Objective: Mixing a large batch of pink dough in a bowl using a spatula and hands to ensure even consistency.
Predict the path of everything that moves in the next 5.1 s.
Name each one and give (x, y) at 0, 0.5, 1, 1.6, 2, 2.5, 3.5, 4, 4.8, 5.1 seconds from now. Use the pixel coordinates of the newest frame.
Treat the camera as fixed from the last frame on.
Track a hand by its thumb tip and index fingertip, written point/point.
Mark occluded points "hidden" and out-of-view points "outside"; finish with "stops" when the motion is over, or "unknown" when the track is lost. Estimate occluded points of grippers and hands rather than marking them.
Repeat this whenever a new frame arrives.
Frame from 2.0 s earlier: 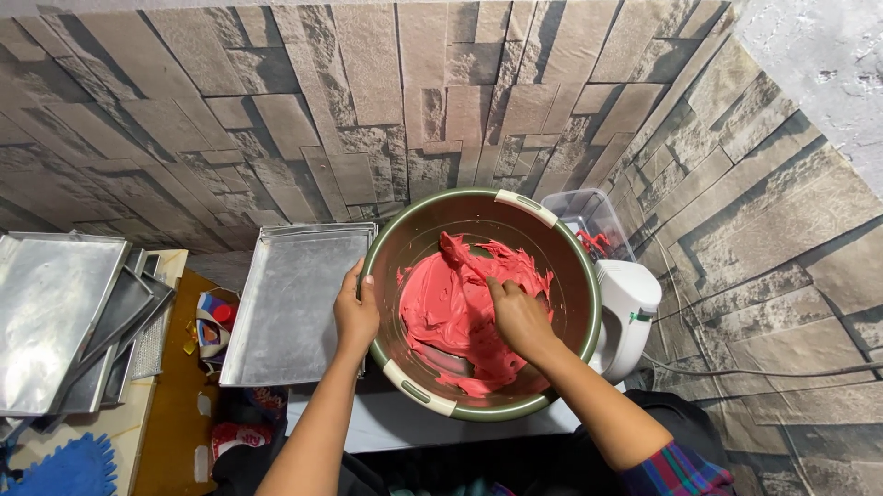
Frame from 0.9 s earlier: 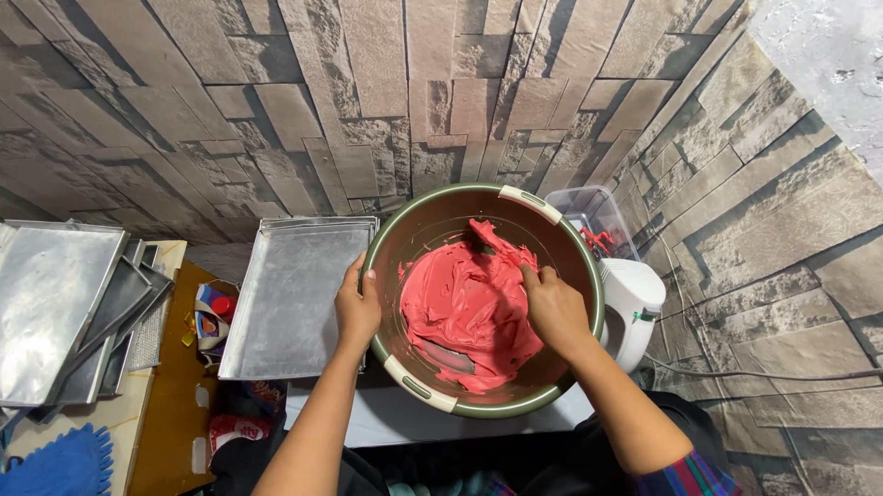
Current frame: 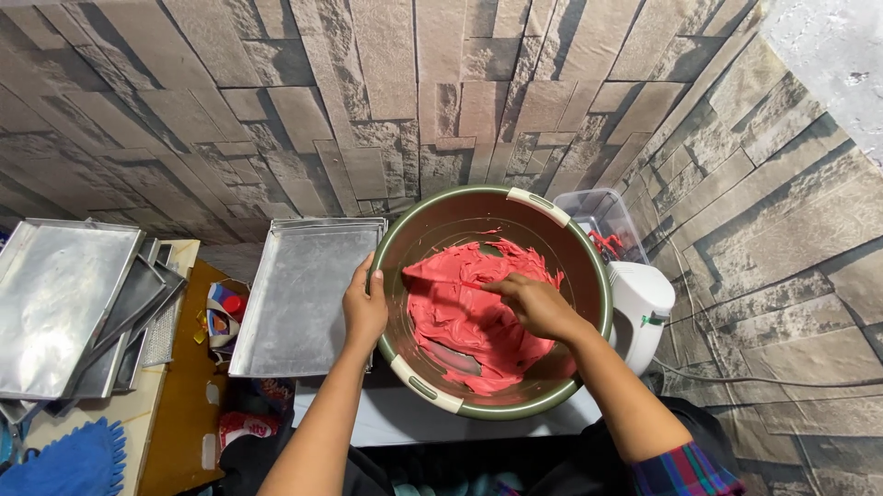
red spatula: (444, 280) (481, 258) (442, 296) (497, 266) (453, 326) (506, 323) (515, 338) (471, 345) (501, 272) (454, 317)
right hand: (505, 300)/(487, 289) (523, 284)/(510, 275) (505, 309)/(486, 303) (539, 312)/(527, 282) (489, 341)/(482, 336) (557, 318)/(556, 316) (554, 334)/(545, 331) (504, 349)/(492, 340) (541, 304)/(531, 293) (494, 342)/(482, 336)

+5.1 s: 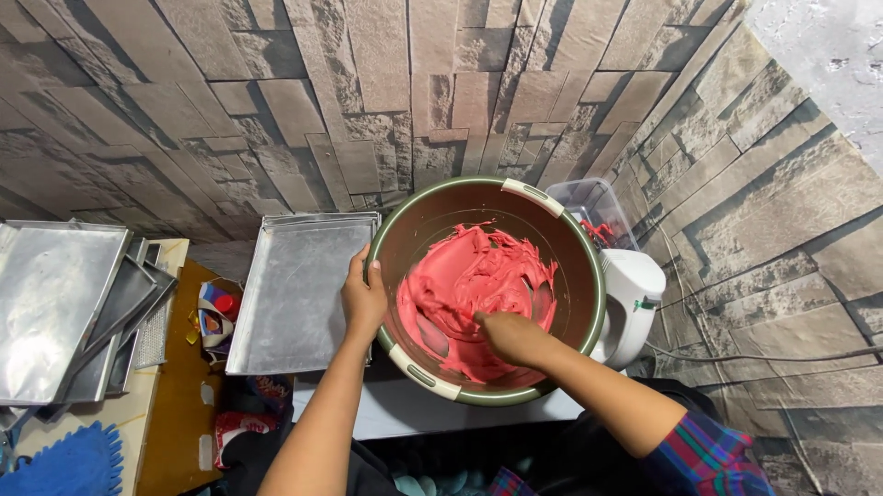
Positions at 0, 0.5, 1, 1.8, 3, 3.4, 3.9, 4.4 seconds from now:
red spatula: (453, 309) (516, 337) (446, 280) (438, 311) (450, 298) (437, 288) (452, 335) (482, 264)
right hand: (493, 331)/(480, 326) (545, 327)/(536, 328) (487, 295)/(479, 288) (491, 308)/(482, 304) (505, 301)/(494, 302) (485, 303)/(473, 299) (507, 324)/(498, 330) (514, 282)/(504, 275)

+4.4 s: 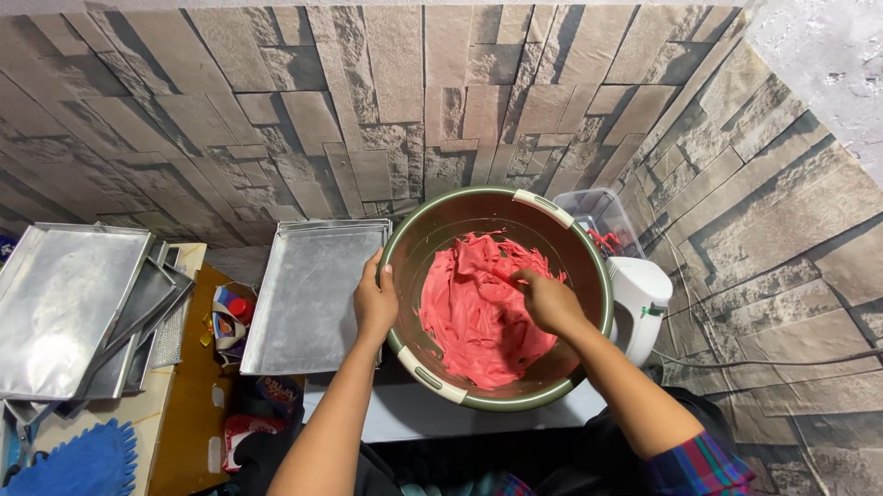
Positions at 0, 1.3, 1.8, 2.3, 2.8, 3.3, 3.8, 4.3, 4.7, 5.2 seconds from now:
red spatula: (491, 270) (527, 309) (503, 258) (461, 287) (507, 299) (462, 299) (532, 331) (488, 343) (448, 300) (478, 279)
right hand: (522, 288)/(512, 282) (574, 316)/(560, 313) (533, 293)/(533, 285) (494, 293)/(487, 290) (542, 308)/(539, 305) (493, 319)/(487, 315) (571, 325)/(560, 320) (520, 344)/(510, 337) (478, 318)/(479, 311) (510, 303)/(502, 292)

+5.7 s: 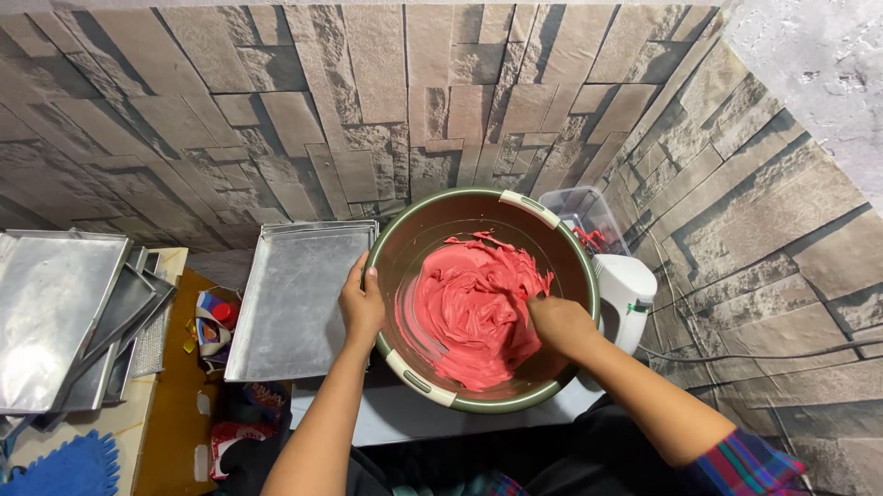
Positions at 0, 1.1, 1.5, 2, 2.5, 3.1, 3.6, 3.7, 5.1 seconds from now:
red spatula: (513, 293) (453, 291) (475, 285) (497, 278) (457, 342) (517, 266) (465, 342) (488, 351) (531, 312)
right hand: (544, 324)/(538, 313) (492, 311)/(478, 301) (510, 293)/(497, 289) (518, 300)/(515, 289) (484, 358)/(471, 346) (556, 286)/(545, 273) (497, 348)/(490, 342) (510, 356)/(503, 353) (579, 330)/(565, 317)

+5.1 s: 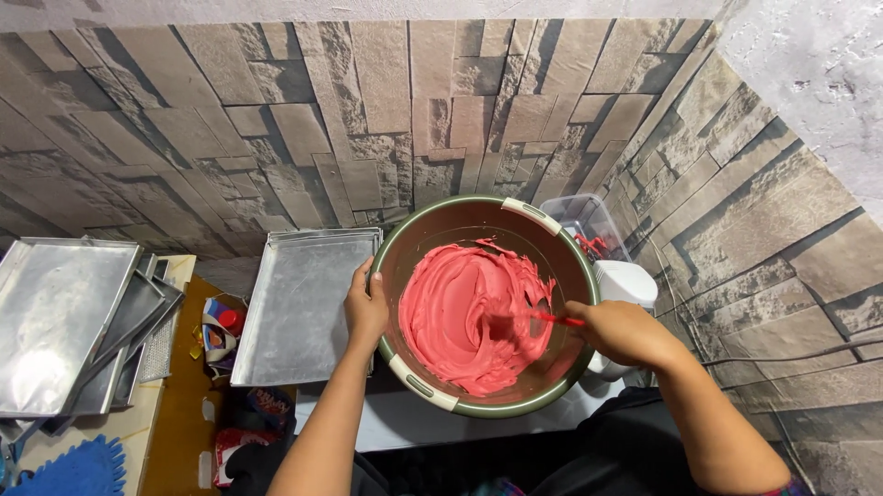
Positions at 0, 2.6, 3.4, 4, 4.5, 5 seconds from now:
red spatula: (533, 316) (483, 332) (480, 333) (477, 335) (469, 326) (466, 319)
left hand: (375, 276)/(373, 259) (519, 480)/(511, 461) (274, 413)/(288, 413) (379, 283)/(376, 264) (375, 274)/(372, 262) (375, 284)/(371, 262)
right hand: (580, 333)/(566, 321) (508, 341)/(500, 323) (504, 342)/(497, 322) (508, 340)/(498, 328) (509, 324)/(498, 323) (519, 321)/(505, 317)

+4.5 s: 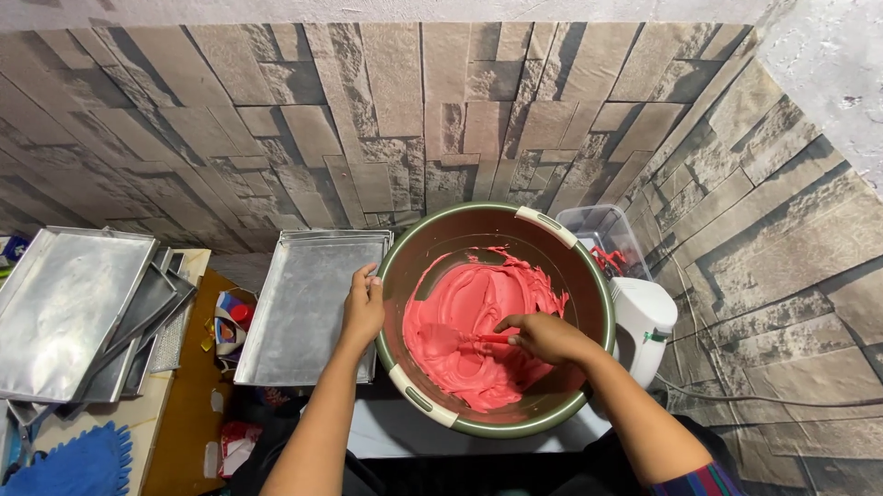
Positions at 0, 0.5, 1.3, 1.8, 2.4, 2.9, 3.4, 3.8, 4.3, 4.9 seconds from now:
red spatula: (472, 338) (468, 330) (443, 349) (449, 310) (441, 334) (441, 320) (449, 309) (505, 305) (536, 287) (509, 278)
left hand: (377, 280)/(376, 267) (377, 291)/(374, 267) (376, 301)/(373, 284) (379, 321)/(370, 297) (381, 323)/(372, 286) (380, 325)/(371, 287) (380, 325)/(371, 287) (383, 294)/(376, 281) (382, 287)/(379, 259) (382, 285)/(377, 258)
right hand: (513, 338)/(502, 336) (523, 336)/(509, 330) (494, 352)/(484, 349) (493, 339)/(483, 334) (485, 358)/(472, 343) (480, 349)/(469, 332) (489, 335)/(477, 320) (544, 327)/(535, 322) (559, 326)/(554, 307) (544, 317)/(529, 300)

